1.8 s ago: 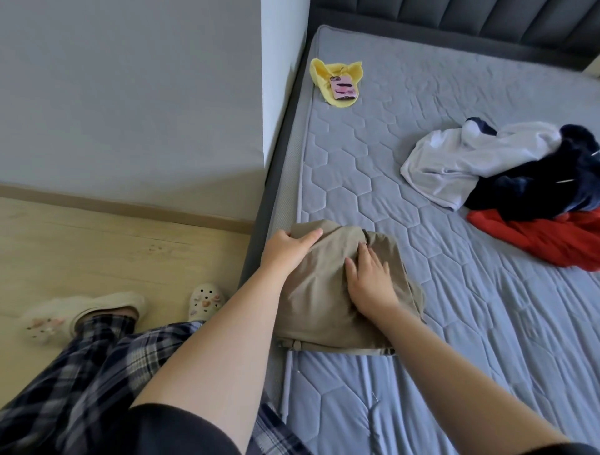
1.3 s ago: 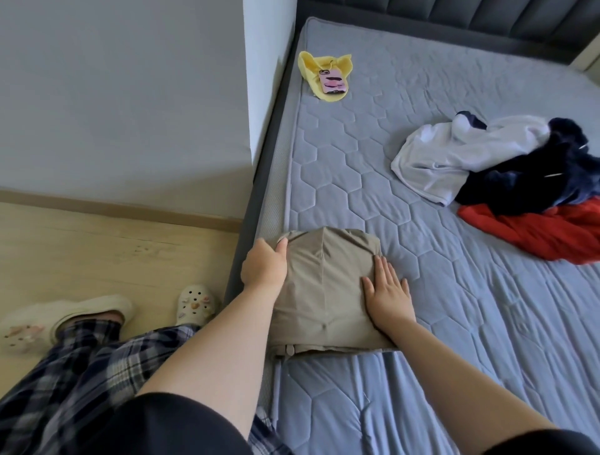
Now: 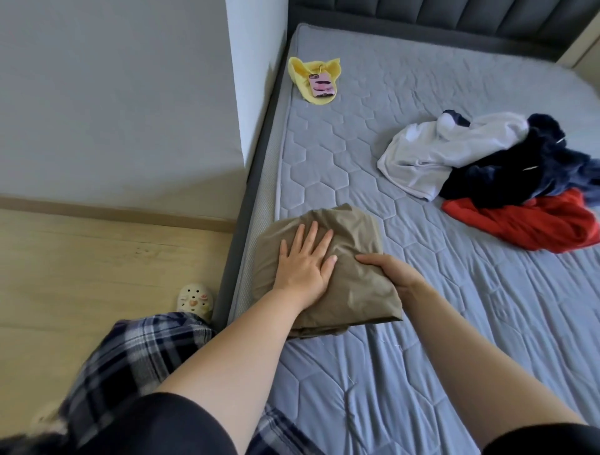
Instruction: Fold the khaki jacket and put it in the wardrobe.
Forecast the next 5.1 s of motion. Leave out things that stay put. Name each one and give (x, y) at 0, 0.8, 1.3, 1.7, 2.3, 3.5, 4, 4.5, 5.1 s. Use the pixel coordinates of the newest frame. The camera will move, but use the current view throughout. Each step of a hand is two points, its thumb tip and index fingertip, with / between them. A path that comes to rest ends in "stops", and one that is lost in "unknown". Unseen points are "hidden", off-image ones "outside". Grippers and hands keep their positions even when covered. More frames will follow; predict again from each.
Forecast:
khaki jacket: (330, 270) outside outside hidden hidden hidden hidden hidden hidden
left hand: (332, 252)/(329, 227) outside/(2, 171) outside unknown
right hand: (353, 261)/(343, 266) outside/(2, 164) outside unknown

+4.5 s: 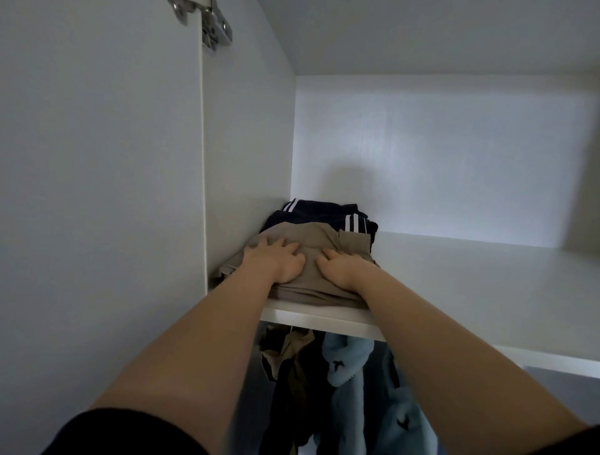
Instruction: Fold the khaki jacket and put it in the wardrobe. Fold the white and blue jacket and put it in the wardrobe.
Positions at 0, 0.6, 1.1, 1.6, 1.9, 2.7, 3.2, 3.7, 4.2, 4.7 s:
left hand: (300, 252)/(297, 239) (382, 275)/(374, 240) unknown
right hand: (316, 255)/(323, 247) (422, 266)/(427, 266) unknown

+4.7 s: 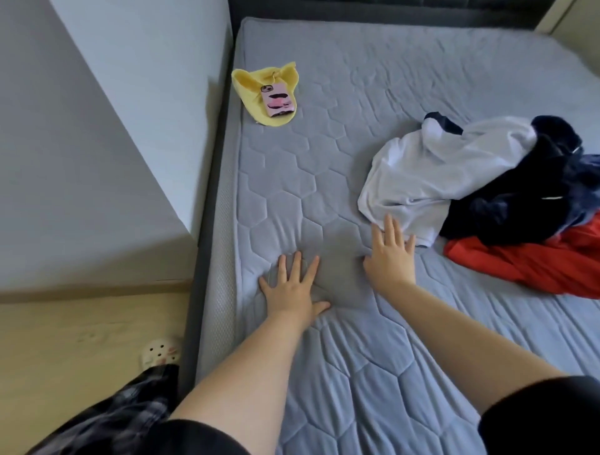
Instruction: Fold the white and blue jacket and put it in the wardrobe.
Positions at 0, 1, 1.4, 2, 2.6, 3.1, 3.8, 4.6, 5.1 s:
white and navy zip jacket: (439, 169) (353, 248) (330, 270) (316, 295) (320, 312) (306, 307) (239, 275) outside hidden
left hand: (330, 299)/(315, 254) (271, 284)/(274, 274) (215, 287)/(222, 278) (156, 277)/(166, 281) (226, 301)/(217, 285) (187, 266)/(219, 281) outside/(19, 174) unknown
right hand: (373, 253)/(376, 221) (288, 288)/(292, 272) (302, 339)/(310, 337) (258, 308)/(238, 284) (291, 335)/(304, 347) (274, 271)/(256, 260) (108, 186)/(107, 186) unknown

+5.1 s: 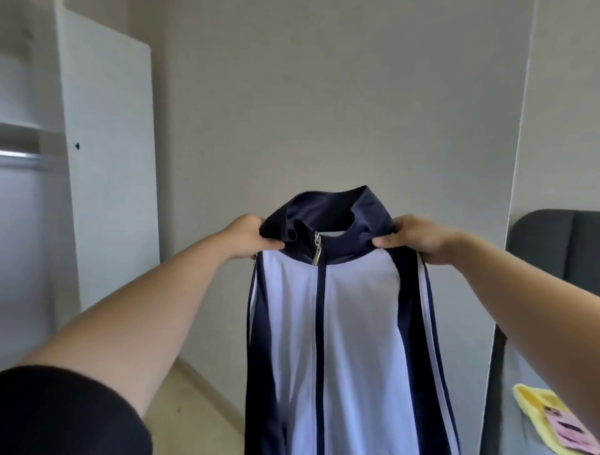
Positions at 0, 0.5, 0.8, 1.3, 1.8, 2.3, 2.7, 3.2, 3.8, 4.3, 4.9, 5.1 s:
white and navy zip jacket: (337, 347) (330, 350) (324, 369) (318, 395) (341, 374) (491, 396) outside outside outside outside outside outside
left hand: (283, 246)/(279, 244) (284, 252)/(289, 251) (273, 245)/(282, 260) (281, 289)/(275, 281) (307, 276)/(288, 270) (438, 218)/(404, 203) outside outside outside outside outside outside
right hand: (369, 247)/(366, 248) (381, 242)/(372, 246) (386, 240)/(390, 253) (377, 292)/(384, 288) (409, 267)/(411, 271) outside outside outside outside outside unknown

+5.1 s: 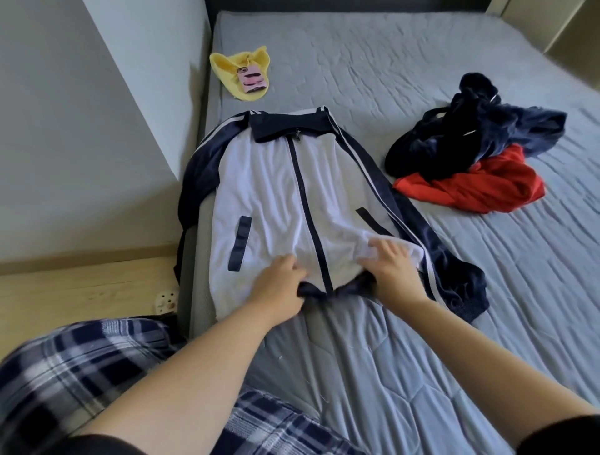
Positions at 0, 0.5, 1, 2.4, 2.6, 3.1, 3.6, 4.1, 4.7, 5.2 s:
white and navy zip jacket: (309, 216) (308, 206) (308, 210) (314, 232) (301, 236) (300, 233) (301, 232) (304, 229) (307, 227) (302, 229)
left hand: (299, 288)/(305, 275) (271, 268)/(283, 262) (299, 280)/(298, 272) (312, 246)/(325, 256) (269, 227)/(293, 239) (272, 254)/(281, 252) (264, 254)/(260, 262) (277, 214)/(277, 224) (277, 220)/(278, 229) (284, 263)/(285, 259)
right hand: (372, 282)/(361, 265) (401, 248)/(393, 242) (377, 266)/(361, 259) (344, 197)/(357, 207) (319, 220)/(321, 227) (341, 227)/(339, 228) (318, 239)/(320, 240) (355, 168)/(351, 178) (378, 150)/(364, 150) (320, 215)/(333, 195)

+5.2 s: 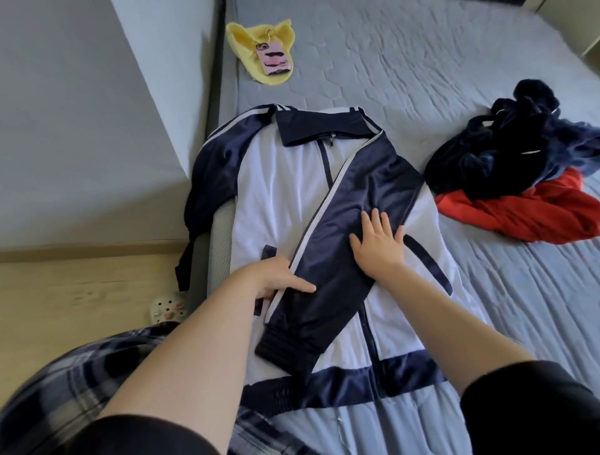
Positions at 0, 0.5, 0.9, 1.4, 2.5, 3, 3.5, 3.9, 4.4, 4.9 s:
white and navy zip jacket: (333, 249) (339, 252) (333, 239) (324, 223) (339, 253) stops
left hand: (314, 291)/(313, 282) (276, 299)/(268, 304) (205, 228)/(213, 230) (170, 198)/(189, 191) (290, 262)/(314, 244) (274, 247)/(278, 236) (281, 235)/(286, 229) (289, 243)/(295, 234) (298, 253)/(305, 243) (267, 259)/(276, 247)
right hand: (352, 232)/(367, 209) (296, 219)/(313, 195) (274, 182)/(289, 171) (271, 191)/(290, 173) unknown

